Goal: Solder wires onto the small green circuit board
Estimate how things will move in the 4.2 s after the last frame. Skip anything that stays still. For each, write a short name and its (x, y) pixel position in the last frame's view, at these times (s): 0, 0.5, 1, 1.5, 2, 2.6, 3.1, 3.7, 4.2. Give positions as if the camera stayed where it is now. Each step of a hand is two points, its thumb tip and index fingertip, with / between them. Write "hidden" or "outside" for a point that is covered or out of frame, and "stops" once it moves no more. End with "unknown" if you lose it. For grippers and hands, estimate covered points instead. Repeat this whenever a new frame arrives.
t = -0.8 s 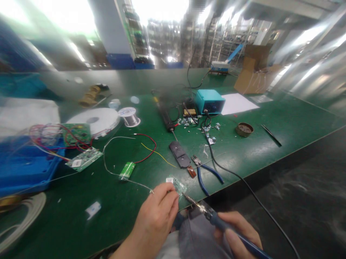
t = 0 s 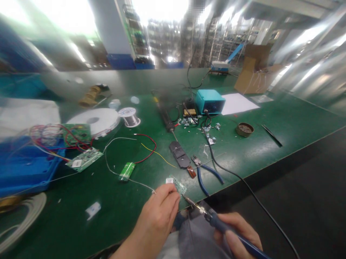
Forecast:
blue-handled soldering iron: (222, 225) (228, 223) (238, 191) (231, 172) stops
small green circuit board: (177, 186) (175, 189) (175, 189) (175, 189) (175, 189) (175, 189) (175, 189) (172, 192) (165, 188)
silver solder wire strand: (108, 168) (94, 171) (71, 184) (71, 184) (71, 184) (94, 168) (93, 165) (88, 168) (78, 178)
left hand: (176, 199)/(184, 197) (162, 197)/(167, 190) (138, 211)/(132, 200) (141, 212)/(138, 202) (142, 212)/(140, 202) (155, 199)/(168, 177) (163, 200)/(178, 173) (159, 200)/(172, 184) (150, 181)/(156, 183)
right hand: (229, 235)/(220, 222) (237, 232)/(227, 218) (238, 193)/(233, 180) (231, 171)/(225, 163) stops

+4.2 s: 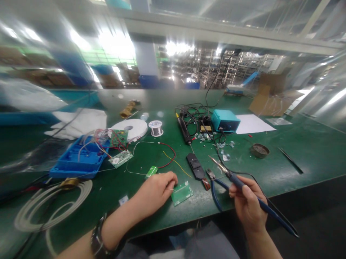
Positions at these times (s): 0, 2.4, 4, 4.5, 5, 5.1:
blue-handled soldering iron: (243, 188) hidden hidden hidden (255, 175) (256, 174)

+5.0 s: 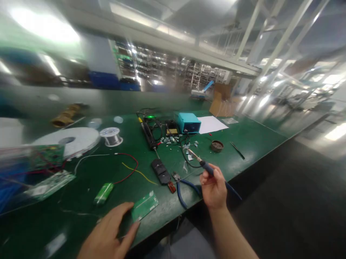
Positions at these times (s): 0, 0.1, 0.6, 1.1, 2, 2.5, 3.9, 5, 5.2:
blue-handled soldering iron: (209, 170) (210, 169) (209, 171) (209, 172) (210, 173) (211, 174) (204, 188) (159, 204) (155, 209)
silver solder wire strand: (59, 201) (59, 201) (59, 201) (59, 201) (59, 201) (59, 201) (50, 222) (29, 221) (31, 222)
left hand: (135, 225)/(131, 207) (136, 225)/(131, 206) (133, 225)/(129, 206) (133, 226)/(130, 207) (110, 239)/(106, 206) outside/(110, 213) (156, 183)/(155, 189) (121, 214)/(125, 218) (123, 214)/(127, 217)
right hand: (215, 170)/(210, 166) (216, 170)/(210, 166) (215, 173)/(209, 168) (214, 174)/(208, 168) (215, 174)/(210, 168) (217, 174)/(211, 168) (190, 186)/(194, 182) (142, 208)/(147, 201) (139, 213)/(141, 207)

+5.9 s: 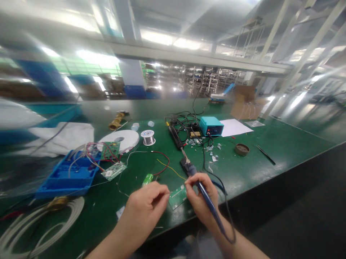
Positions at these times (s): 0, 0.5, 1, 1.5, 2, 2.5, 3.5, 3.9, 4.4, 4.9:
blue-handled soldering iron: (201, 189) (190, 192) (189, 196) (205, 201) (207, 209) (207, 221) (203, 223) (203, 220) (201, 222) (201, 223)
left hand: (168, 195)/(168, 201) (168, 190)/(167, 198) (167, 191)/(169, 195) (161, 189)/(163, 193) (151, 227)/(151, 234) (161, 197)/(163, 201) (163, 199)/(166, 202) (162, 197)/(167, 198) (161, 198)/(165, 201) (163, 198)/(167, 202)
right hand: (189, 187)/(190, 185) (177, 193)/(178, 188) (179, 194)/(178, 195) (195, 200)/(196, 199) (198, 216)/(198, 215) (204, 225)/(198, 209) (200, 228)/(196, 212) (201, 224)/(197, 211) (200, 228)/(196, 212) (198, 230)/(195, 213)

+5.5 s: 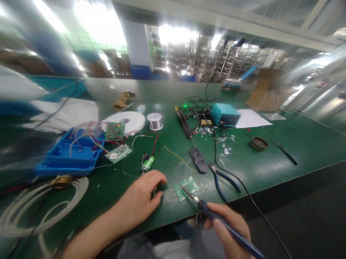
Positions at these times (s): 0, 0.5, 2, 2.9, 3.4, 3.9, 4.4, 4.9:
blue-handled soldering iron: (219, 219) (214, 220) (220, 219) (214, 217) (214, 217) (212, 218) stops
left hand: (158, 192)/(167, 185) (167, 190)/(170, 195) (171, 182)/(172, 187) (171, 184)/(173, 190) stops

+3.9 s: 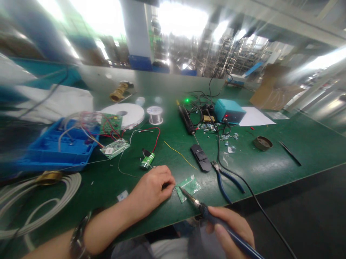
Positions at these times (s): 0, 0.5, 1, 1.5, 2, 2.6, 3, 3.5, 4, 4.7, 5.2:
blue-handled soldering iron: (218, 222) (218, 221) (215, 222) (214, 222) (214, 222) (212, 223) (214, 221) (213, 222) (211, 221) (213, 221) (214, 221)

